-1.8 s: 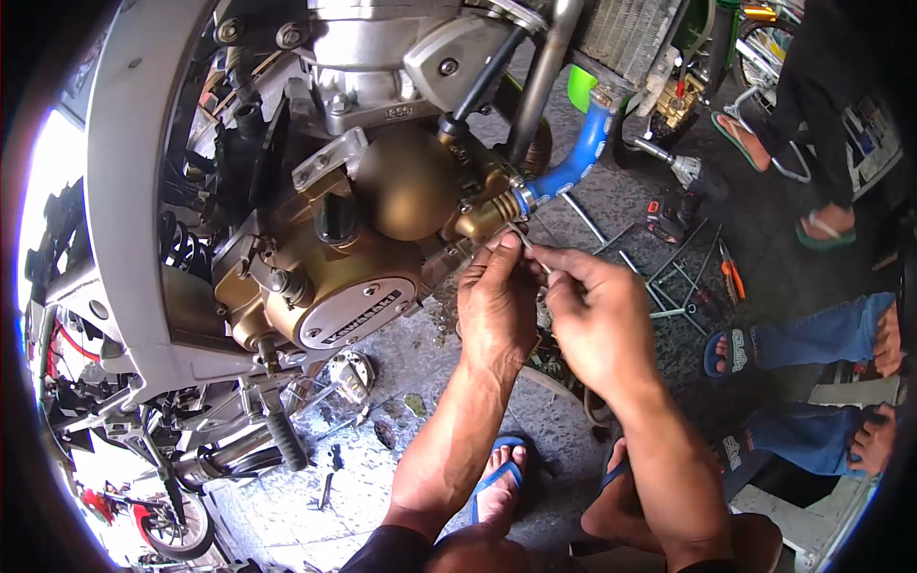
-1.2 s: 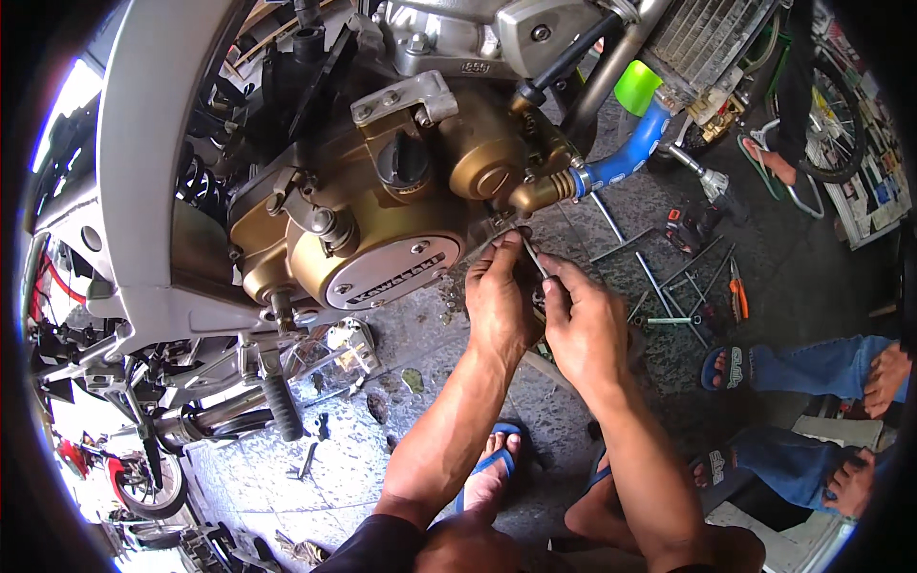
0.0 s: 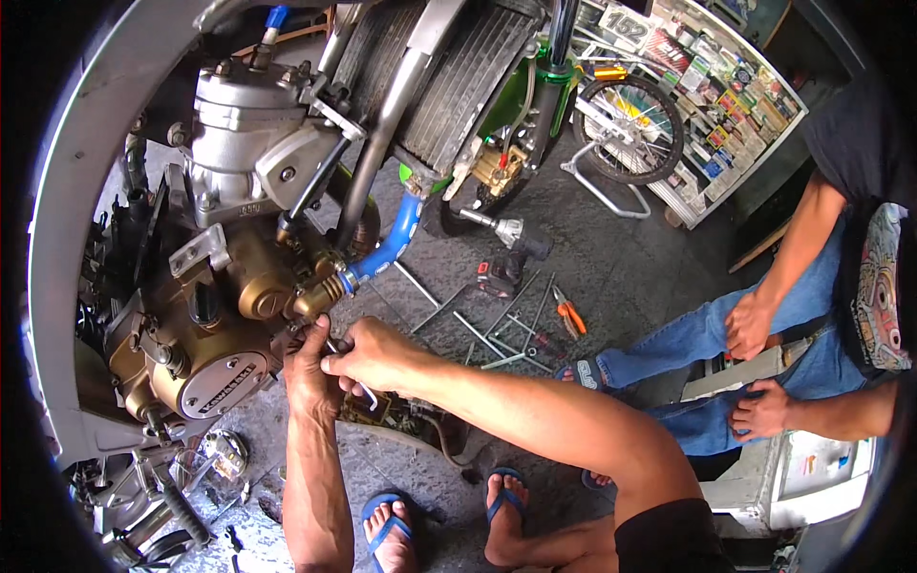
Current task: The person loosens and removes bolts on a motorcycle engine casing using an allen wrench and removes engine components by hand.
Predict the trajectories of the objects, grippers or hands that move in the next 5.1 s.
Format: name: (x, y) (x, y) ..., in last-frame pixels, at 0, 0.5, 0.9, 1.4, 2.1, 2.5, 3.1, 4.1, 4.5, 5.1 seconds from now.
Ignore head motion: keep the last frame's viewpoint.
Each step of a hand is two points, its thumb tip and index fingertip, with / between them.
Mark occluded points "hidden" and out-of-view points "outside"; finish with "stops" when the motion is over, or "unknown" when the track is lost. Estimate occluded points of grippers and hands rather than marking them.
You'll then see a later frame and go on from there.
silver L-shaped allen wrench: (352, 375) (359, 363) (354, 366) (346, 351) (346, 343) (343, 345) (323, 324) (300, 373) (304, 375) (311, 379)
left hand: (320, 320)/(328, 320) (315, 317)/(336, 320) (319, 320)/(333, 323) (317, 324)/(330, 324) (318, 318)/(326, 316) (311, 319)/(318, 311) (314, 314)/(320, 304) (275, 348)/(279, 338) (276, 348)/(284, 339) (275, 353)/(291, 346)
right hand: (329, 356)/(345, 371) (336, 348)/(344, 364) (333, 352)/(342, 365) (333, 349)/(341, 359) (363, 352)/(341, 338) (353, 362)/(348, 342) (350, 353)/(338, 328) (317, 391)/(304, 361) (309, 386)/(304, 349) (318, 390)/(308, 370)

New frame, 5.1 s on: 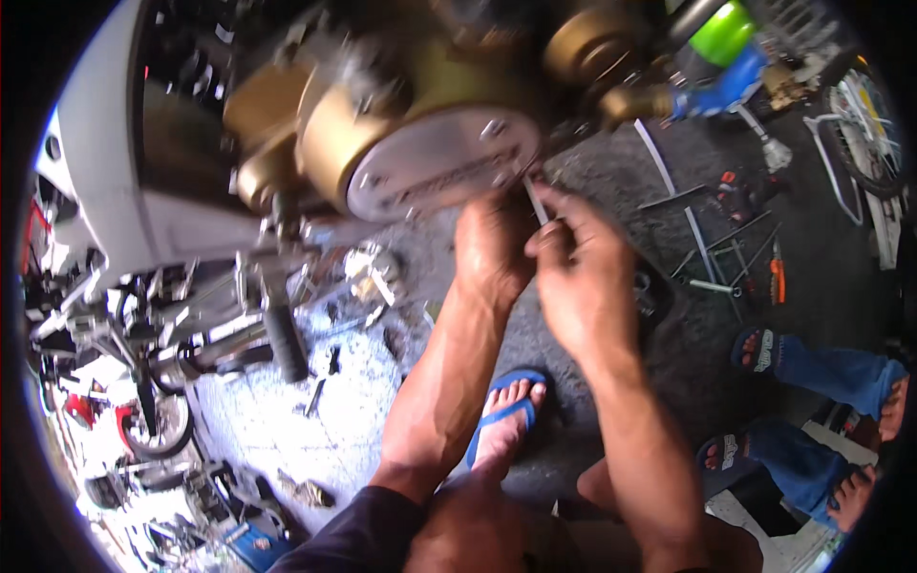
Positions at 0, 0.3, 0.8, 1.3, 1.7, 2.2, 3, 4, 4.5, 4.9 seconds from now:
silver L-shaped allen wrench: (540, 212) (497, 219) (482, 217) (521, 258) (523, 238) (527, 227) (519, 255) (490, 278) (499, 261) (498, 260)
left hand: (498, 167)/(523, 164) (465, 182)/(496, 182) (450, 179)/(478, 178) (489, 185)/(499, 196) (493, 174)/(522, 188) (495, 180)/(532, 185) (486, 186)/(490, 175) (469, 196)/(476, 191) stops
right hand: (550, 229)/(542, 199) (516, 252)/(510, 230) (491, 236)/(488, 216) (482, 244)/(500, 249) (497, 224)/(509, 238) (506, 217)/(511, 232) (528, 305)/(544, 284) (499, 316)/(509, 301) (530, 286)/(492, 294) (503, 303)/(515, 279)

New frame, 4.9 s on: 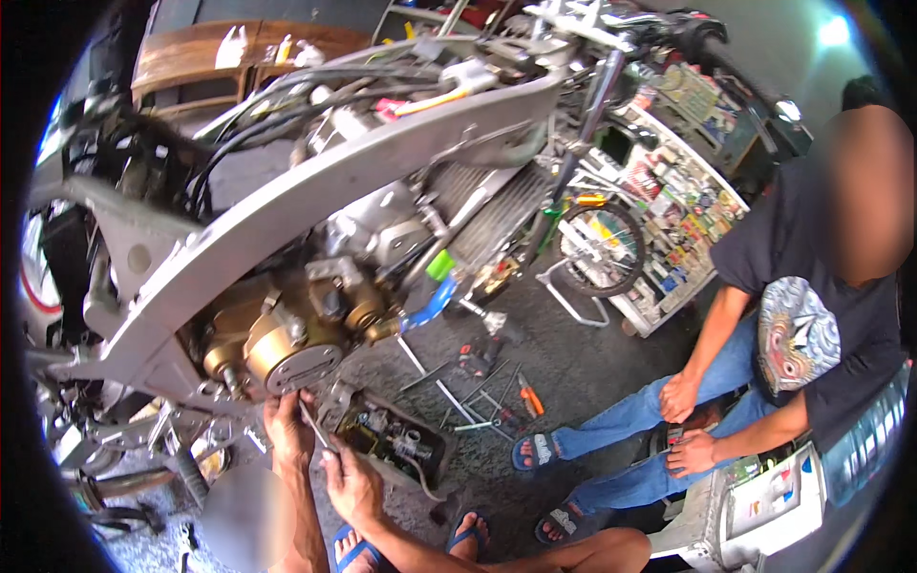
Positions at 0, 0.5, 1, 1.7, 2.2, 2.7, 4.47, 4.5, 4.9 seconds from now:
silver L-shaped allen wrench: (317, 430) (318, 424) (329, 425) (324, 422) (330, 421) (326, 424) (328, 398) (327, 400) (320, 392)
left hand: (293, 392)/(294, 389) (294, 386)/(300, 396) (306, 389)/(313, 394) (305, 384)/(307, 385) (306, 382)/(307, 383) (306, 381)/(305, 375) (296, 368)/(310, 368) stops
right hand: (327, 454)/(330, 440) (338, 437)/(317, 444) (339, 439)/(326, 435) (340, 447)/(340, 439) (345, 429)/(332, 438) (340, 435)/(318, 437) (330, 398)/(315, 377) (328, 399)/(318, 377) (324, 404)/(318, 384)

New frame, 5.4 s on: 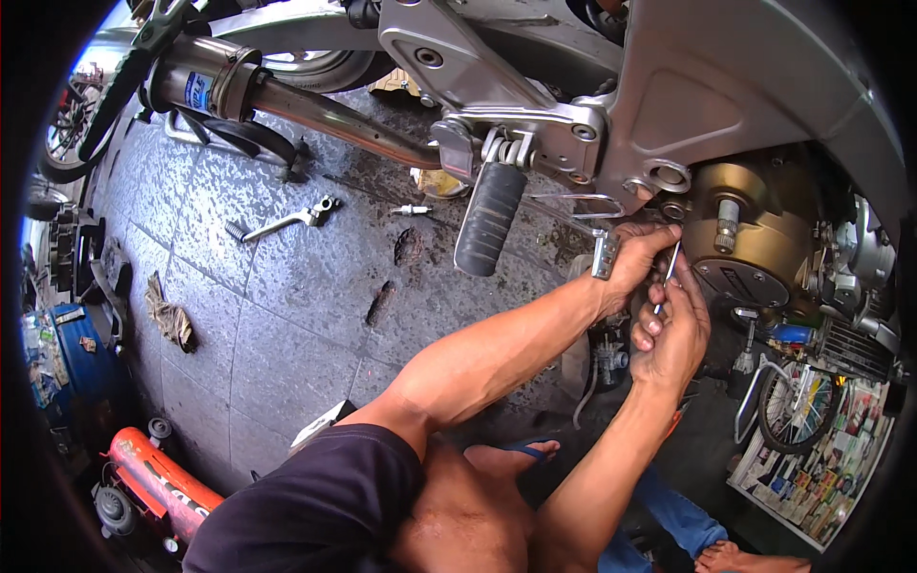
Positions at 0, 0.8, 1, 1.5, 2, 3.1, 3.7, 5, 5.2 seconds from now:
silver L-shaped allen wrench: (666, 284) (644, 249) (637, 247) (635, 243) (634, 259) (633, 304) (618, 293) (617, 302) (622, 294)
left hand: (677, 227)/(680, 251) (590, 268)/(597, 282) (588, 270)/(596, 283) (572, 266)/(580, 280) (578, 271)/(582, 287) (673, 205)/(648, 226) (650, 192)/(630, 193) (665, 191)/(620, 186) (655, 209)/(617, 197)
right hand: (674, 282)/(676, 257) (641, 267)/(646, 245) (634, 265)/(638, 243) (634, 255)/(641, 229) (636, 262)/(635, 232) (675, 241)/(668, 228) (648, 244)/(636, 245) (652, 251)/(640, 244) (654, 253)/(640, 250)

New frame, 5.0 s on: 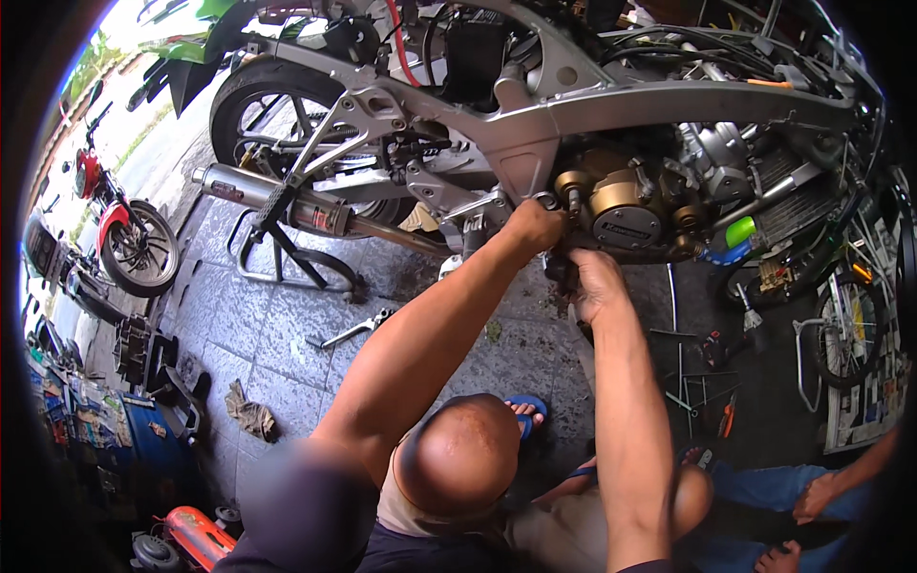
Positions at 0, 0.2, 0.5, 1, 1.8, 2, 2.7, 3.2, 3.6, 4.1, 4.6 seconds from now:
silver L-shaped allen wrench: (567, 284) (569, 278) (560, 272) (546, 262) hidden hidden hidden hidden hidden hidden (633, 242)
left hand: (574, 216)/(553, 229) (573, 229)/(554, 236) (568, 225)/(549, 228) (565, 212)/(554, 228) (584, 176)/(583, 192) (582, 172)/(582, 190) (571, 182)/(561, 179) (618, 200)/(609, 208) (627, 189)/(620, 207) (603, 193)/(598, 203) (625, 199)/(613, 213)
right hand: (569, 245)/(564, 246) (573, 246)/(566, 249) (555, 253)/(572, 240) (566, 237)/(569, 217) (586, 211)/(593, 195) (584, 208)/(589, 193) (580, 197)/(580, 184) (624, 243)/(636, 227) (621, 224)/(629, 208) (623, 225)/(636, 222) (620, 246)/(643, 243)

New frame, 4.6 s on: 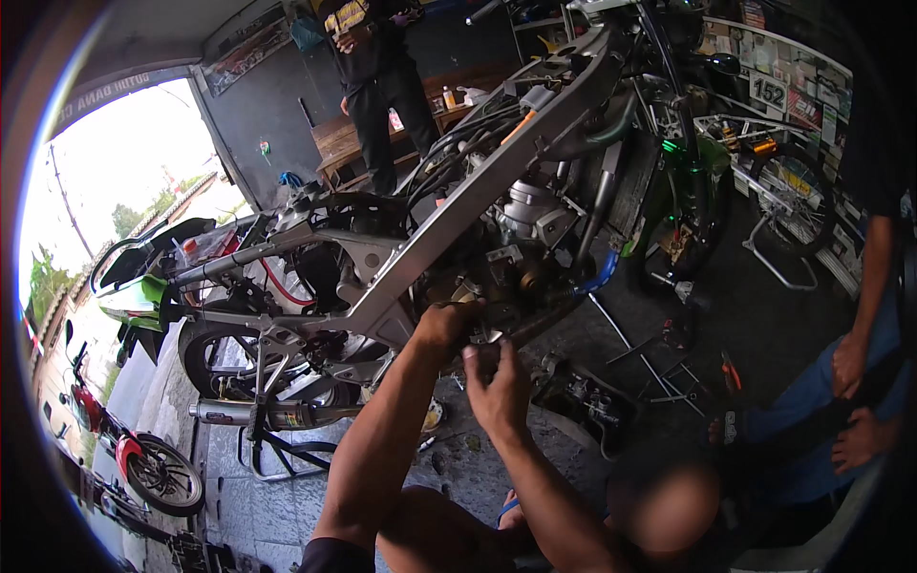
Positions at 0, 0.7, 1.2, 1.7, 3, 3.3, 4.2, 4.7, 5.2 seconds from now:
silver L-shaped allen wrench: (489, 338) hidden hidden hidden hidden hidden hidden hidden (554, 324)
left hand: (481, 304)/(480, 319) (478, 318)/(483, 333) (462, 308)/(468, 309) (474, 324)/(476, 325) (486, 321)/(490, 323) (476, 310)/(479, 315) (473, 299)/(479, 309) (469, 316)/(468, 308) (534, 286)/(540, 309)
right hand: (477, 349)/(500, 332) (482, 334)/(472, 341) (481, 346)/(485, 338) (498, 333)/(480, 334) (491, 336)/(489, 327) (502, 349)/(509, 340) (480, 337)/(493, 349) (482, 346)/(486, 354) (559, 329)/(558, 335)

